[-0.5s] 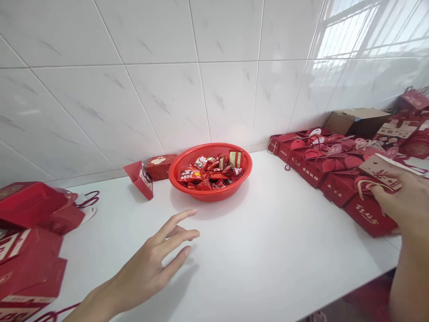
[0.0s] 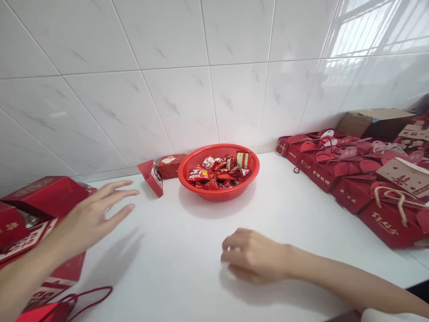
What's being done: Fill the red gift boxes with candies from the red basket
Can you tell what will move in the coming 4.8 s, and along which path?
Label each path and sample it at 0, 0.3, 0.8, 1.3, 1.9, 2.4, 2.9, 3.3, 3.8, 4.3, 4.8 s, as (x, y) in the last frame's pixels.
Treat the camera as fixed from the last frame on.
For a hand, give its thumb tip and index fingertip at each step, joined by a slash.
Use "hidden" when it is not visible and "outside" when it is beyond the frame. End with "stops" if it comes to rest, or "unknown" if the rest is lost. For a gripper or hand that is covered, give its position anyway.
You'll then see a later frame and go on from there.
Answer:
red gift box with double-happiness panel: (59, 268) (59, 268) (59, 268) (132, 253) (196, 240) (185, 228) (190, 237) (188, 239) (192, 238) (203, 238) (208, 228)
left hand: (129, 204)/(136, 197) (80, 220)/(79, 215) (112, 228)/(115, 222) unknown
right hand: (232, 266)/(229, 264) outside/(216, 318) outside outside (221, 209)/(206, 212) (212, 255)/(195, 233) (196, 283)/(196, 262) (204, 251)/(204, 232) (210, 222)/(231, 225) (220, 237)/(243, 231) (237, 190)/(252, 195)

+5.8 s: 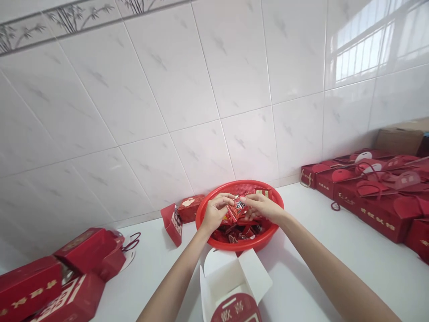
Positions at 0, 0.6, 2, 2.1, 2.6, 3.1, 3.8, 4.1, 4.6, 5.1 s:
handful of red and black-lettered wrapped candies: (238, 208) (251, 202) (239, 209) (238, 208) (241, 204) (248, 200) (248, 203) (245, 204) (247, 201) (251, 200)
left hand: (229, 206)/(232, 206) (243, 227)/(252, 217) (232, 203)/(231, 199) (233, 204)/(232, 199) (229, 203)/(232, 208) (222, 210)/(232, 197) (232, 220)/(237, 219) (232, 201)/(238, 197) (239, 212)/(244, 192) (237, 228)/(246, 223)
right hand: (237, 197)/(241, 207) (248, 190)/(253, 194) (241, 210)/(240, 205) (241, 212)/(240, 206) (241, 202)/(247, 199) (244, 200)/(247, 200) (243, 204)/(248, 203) (242, 204)/(246, 203) (239, 203)/(249, 203) (242, 200)/(250, 199)

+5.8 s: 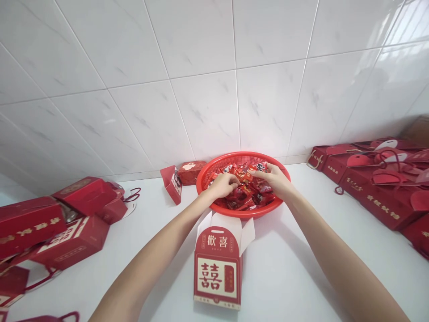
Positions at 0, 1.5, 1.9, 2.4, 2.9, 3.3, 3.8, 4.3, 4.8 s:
red gift box with double-happiness panel: (219, 263) (219, 263) (216, 269) outside (225, 292) (225, 292) (231, 282) (230, 285) (232, 289)
handful of red and black-lettered wrapped candies: (256, 173) (234, 195) (228, 212) (230, 216) (226, 222) (229, 230) (228, 235) (226, 312) (226, 312)
small red wrapped candy: hidden (226, 209) (214, 289) outside outside outside hidden hidden hidden
left hand: (236, 186)/(240, 188) (226, 214)/(233, 203) (209, 239)/(217, 235) outside outside outside (217, 263)/(220, 267) (216, 262)/(220, 241) (219, 288)/(225, 252)
right hand: (248, 172)/(255, 171) (231, 211)/(232, 201) (226, 221)/(220, 215) (226, 218)/(250, 213) (225, 226)/(239, 223) (226, 234)/(239, 232) (226, 240)/(235, 234) (238, 258)/(241, 246) (244, 260)/(241, 247)

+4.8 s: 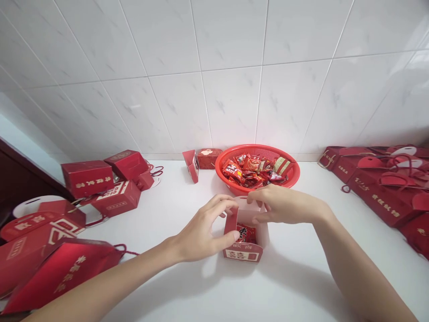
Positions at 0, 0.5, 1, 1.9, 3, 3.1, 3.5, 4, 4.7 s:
red gift box with double-happiness panel: (244, 236) (243, 235) (241, 236) (250, 244) hidden hidden hidden hidden hidden
red gift box with red cord handles: (67, 273) (67, 273) (67, 273) (67, 273) (67, 273) (67, 273) (67, 273) (80, 272) (213, 229)
left hand: (235, 233)/(242, 211) (239, 248)/(239, 228) (235, 230)/(238, 212) (247, 242)/(255, 225) (235, 254)/(246, 250) (221, 245)/(230, 240) (162, 211)/(170, 202) (114, 245)/(125, 224) (211, 221)/(213, 198)
right hand: (255, 219)/(253, 212) (256, 226)/(244, 205) (255, 217)/(255, 214) (237, 253)/(248, 233) unknown

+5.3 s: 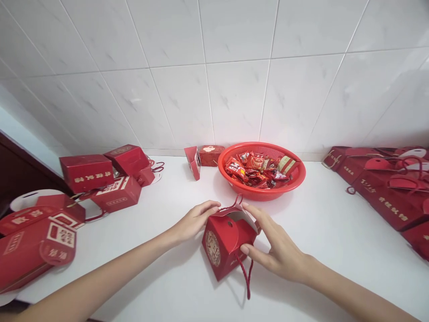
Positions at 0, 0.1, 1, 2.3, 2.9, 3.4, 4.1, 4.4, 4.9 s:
red gift box with red cord handles: (228, 241) (225, 241) (220, 250) (249, 267) (252, 263) (254, 242) (254, 227) stops
left hand: (221, 207)/(223, 208) (218, 202)/(221, 203) (214, 209)/(215, 218) (228, 295)/(235, 220) (229, 288)/(235, 218) (232, 245)/(235, 211) (247, 180)/(247, 184) (260, 188)/(258, 182) (259, 185)/(251, 186)
right hand: (244, 246)/(244, 206) (246, 243)/(244, 207) (244, 248)/(238, 215) (256, 246)/(250, 221) (267, 254)/(252, 211) (269, 264)/(258, 204) (283, 179)/(275, 173) (268, 190)/(260, 175) (269, 180)/(262, 174)

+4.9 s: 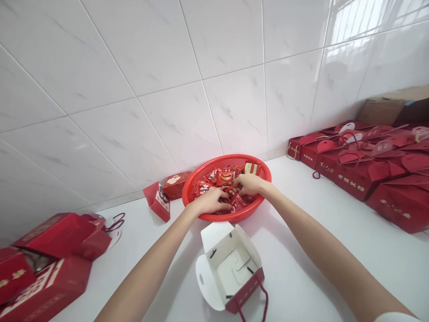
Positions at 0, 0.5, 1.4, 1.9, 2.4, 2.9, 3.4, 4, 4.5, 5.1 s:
handful of red and white wrapped candies: (230, 191) (232, 179) (230, 176) (227, 177) (226, 179) (225, 182) (228, 186) (221, 180) (226, 182) (229, 183)
left hand: (233, 206)/(227, 209) (225, 183)/(225, 187) (225, 188)/(221, 166) (225, 178)/(224, 186) (227, 180)/(224, 190) (233, 184)/(219, 192) (231, 186)/(226, 181) (218, 174)/(219, 174) (226, 181)/(224, 178) (229, 183)/(229, 180)
right hand: (242, 195)/(235, 190) (233, 177)/(235, 178) (232, 174)/(231, 169) (231, 173)/(231, 173) (231, 169)/(228, 173) (229, 182)/(227, 177) (231, 194)/(226, 182) (233, 191)/(226, 177) (228, 194)/(221, 180) (227, 188)/(228, 183)

